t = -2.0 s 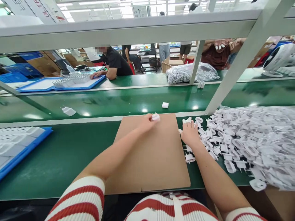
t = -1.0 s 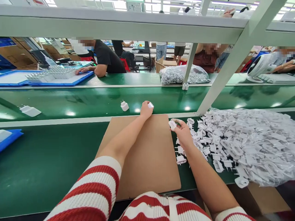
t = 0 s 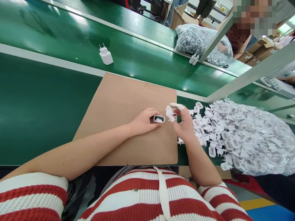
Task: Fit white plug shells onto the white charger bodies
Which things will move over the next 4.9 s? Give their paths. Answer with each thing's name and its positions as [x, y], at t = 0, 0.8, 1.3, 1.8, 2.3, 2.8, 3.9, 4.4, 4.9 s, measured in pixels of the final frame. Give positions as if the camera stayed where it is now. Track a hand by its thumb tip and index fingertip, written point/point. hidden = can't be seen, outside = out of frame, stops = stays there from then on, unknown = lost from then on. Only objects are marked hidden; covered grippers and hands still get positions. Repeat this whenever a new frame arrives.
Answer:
white charger body: [159, 119] [158, 119] [152, 118] [149, 118] [147, 117] [147, 116] [145, 117] [147, 119] [168, 120]
white two-pin plug shell: [170, 112] [160, 118] [153, 117] [149, 118] [144, 116] [140, 115] [148, 117] [152, 118] [168, 120]
left hand: [163, 126]/[163, 118] [166, 129]/[162, 112] [163, 122]/[161, 119] [163, 122]/[161, 120] [163, 122]/[161, 120] [162, 122]/[162, 120] [162, 122]/[161, 121] [163, 122]/[161, 120] [158, 116]/[163, 117]
right hand: [170, 115]/[170, 107] [166, 119]/[167, 113] [167, 120]/[162, 112] [165, 119]/[159, 113] [165, 118]/[159, 112] [167, 119]/[160, 112] [169, 120]/[164, 120] [169, 119]/[163, 119] [170, 122]/[161, 116]

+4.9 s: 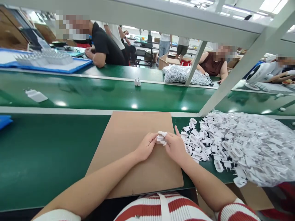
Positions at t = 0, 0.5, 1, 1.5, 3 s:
white charger body: [159, 139] [162, 138] [163, 139] [152, 106] [72, 100]
white two-pin plug shell: [161, 139] [165, 139] [168, 140] [152, 101] [65, 96]
heap of loose white plug shells: [199, 141] [199, 141] [199, 141] [199, 141] [194, 144]
left hand: [157, 137]/[162, 137] [157, 138]/[161, 138] [160, 141]/[161, 139] [150, 103]/[149, 105] [173, 161]/[174, 131]
right hand: [168, 141]/[159, 137] [168, 142]/[163, 143] [165, 141]/[159, 133] [176, 132]/[179, 126] [199, 153]/[209, 154]

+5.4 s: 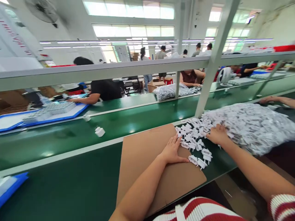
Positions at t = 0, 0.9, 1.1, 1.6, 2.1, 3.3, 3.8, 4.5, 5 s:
white two-pin plug shell: hidden hidden hidden hidden [202, 163] [176, 141] [174, 144] [177, 144] [174, 146]
left hand: [190, 165]/[182, 137] [187, 160]/[180, 135] [187, 159]/[181, 135] [187, 159]/[181, 135] [179, 152]/[179, 133] [176, 143]/[174, 143] [175, 149]/[174, 144] [179, 150]/[176, 143] [173, 147]/[174, 142]
right hand: [203, 133]/[210, 130] [207, 126]/[211, 122] [210, 132]/[212, 127] [206, 149]/[211, 145] [197, 168]/[195, 153] [179, 143]/[177, 134] [177, 145]/[174, 142] [179, 147]/[175, 146] [178, 148]/[172, 146]

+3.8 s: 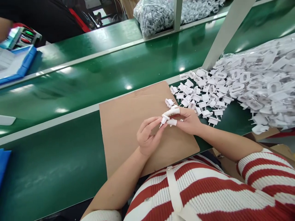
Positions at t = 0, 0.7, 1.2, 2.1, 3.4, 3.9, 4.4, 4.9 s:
white two-pin plug shell: [164, 120] [167, 121] [163, 123] [163, 123] [164, 122] [168, 127] [164, 125] [165, 119]
left hand: [165, 125]/[163, 122] [170, 129]/[165, 124] [162, 123]/[165, 115] [158, 121]/[162, 115] [165, 123]/[168, 123] [168, 126]/[165, 129] [166, 123]/[163, 124] [161, 122]/[163, 121]
right hand: [168, 122]/[165, 117] [170, 128]/[164, 123] [168, 129]/[161, 121] [168, 133]/[161, 124] [168, 126]/[164, 119] [168, 132]/[168, 128] [167, 128]/[165, 124] [172, 122]/[169, 116]

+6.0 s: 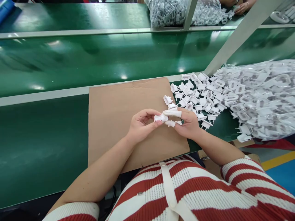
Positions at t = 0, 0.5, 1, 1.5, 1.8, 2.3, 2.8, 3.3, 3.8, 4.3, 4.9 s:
white two-pin plug shell: [161, 118] [162, 120] [162, 120] [162, 117] [159, 117] [164, 117] [165, 117] [166, 117] [165, 117] [172, 111] [168, 115]
left hand: [162, 122]/[161, 117] [165, 125]/[160, 113] [161, 122]/[164, 116] [157, 115]/[160, 114] [159, 116]/[159, 114] [159, 115]/[161, 118] [162, 119]/[162, 118] [162, 121]/[162, 119] [161, 121]/[162, 123] [157, 121]/[160, 123] [160, 120]/[161, 120]
right hand: [168, 121]/[164, 115] [169, 118]/[166, 112] [168, 119]/[164, 112] [167, 118]/[163, 111] [166, 119]/[162, 107] [164, 122]/[160, 110] [165, 121]/[162, 111] [165, 119]/[163, 111] [164, 120]/[162, 112] [169, 113]/[169, 103] [166, 118]/[165, 108]

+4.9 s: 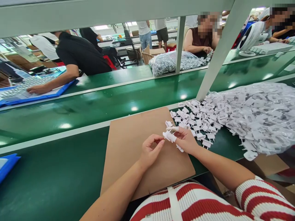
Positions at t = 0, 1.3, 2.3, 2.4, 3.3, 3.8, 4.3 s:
left hand: [163, 141]/[164, 141] [163, 143]/[165, 144] [165, 143]/[165, 143] [165, 144]/[166, 144] [163, 144]/[165, 145] [159, 136]/[158, 137] [162, 141]/[162, 142]

